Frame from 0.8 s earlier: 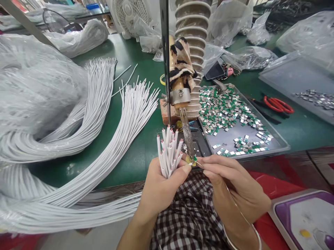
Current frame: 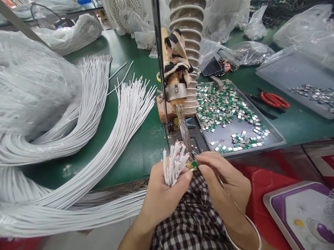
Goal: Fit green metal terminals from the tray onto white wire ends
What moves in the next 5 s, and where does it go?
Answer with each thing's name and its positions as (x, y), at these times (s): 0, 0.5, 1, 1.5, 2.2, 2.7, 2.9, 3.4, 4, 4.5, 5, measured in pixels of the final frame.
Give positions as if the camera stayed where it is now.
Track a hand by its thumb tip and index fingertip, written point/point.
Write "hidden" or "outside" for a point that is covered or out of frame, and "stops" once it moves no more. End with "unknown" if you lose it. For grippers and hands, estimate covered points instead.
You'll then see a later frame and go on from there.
bundle of white wires: (174, 165) (172, 178) (179, 180) (176, 183) (173, 170) (173, 164) (173, 159) (171, 162) (179, 170) (170, 160) (169, 159)
green metal terminal: (195, 165) (207, 177) (196, 188) (205, 175) hidden hidden hidden hidden hidden hidden hidden
green metal terminal: hidden hidden hidden hidden (195, 166) (197, 164) (193, 158) (195, 162) (196, 169) (195, 161) (191, 159)
thin solder wire: (231, 197) (233, 187) (234, 203) (243, 161) (228, 194) (235, 204) (225, 198) (237, 208) (226, 196) (233, 195) (245, 202)
left hand: (189, 169)/(188, 180) (187, 180)/(191, 192) (192, 183)/(192, 189) (190, 182)/(192, 184) (186, 171)/(190, 180) (183, 166)/(187, 175) (182, 162)/(186, 168) (182, 163)/(185, 173) (188, 172)/(189, 182) (184, 166)/(183, 177) (184, 165)/(182, 173)
right hand: (202, 164)/(198, 164) (244, 173)/(228, 175) (200, 185)/(194, 190) (215, 141)/(214, 145) (197, 169)/(200, 170) (208, 169)/(206, 168) (200, 166)/(197, 165) (214, 171)/(206, 173) (198, 165)/(196, 171) (207, 165)/(207, 167) (218, 159)/(210, 154)

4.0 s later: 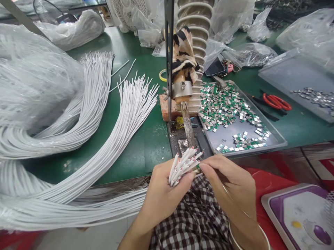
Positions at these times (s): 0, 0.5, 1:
bundle of white wires: (181, 168) (173, 158) (171, 157)
green metal terminal: (198, 167) (197, 159) (193, 157)
thin solder wire: (229, 194) (236, 192) (247, 200)
left hand: (190, 171)/(191, 180) (186, 164)/(185, 175) (187, 163)/(185, 171)
right hand: (200, 164)/(199, 169) (210, 163)/(210, 165) (221, 158)/(213, 153)

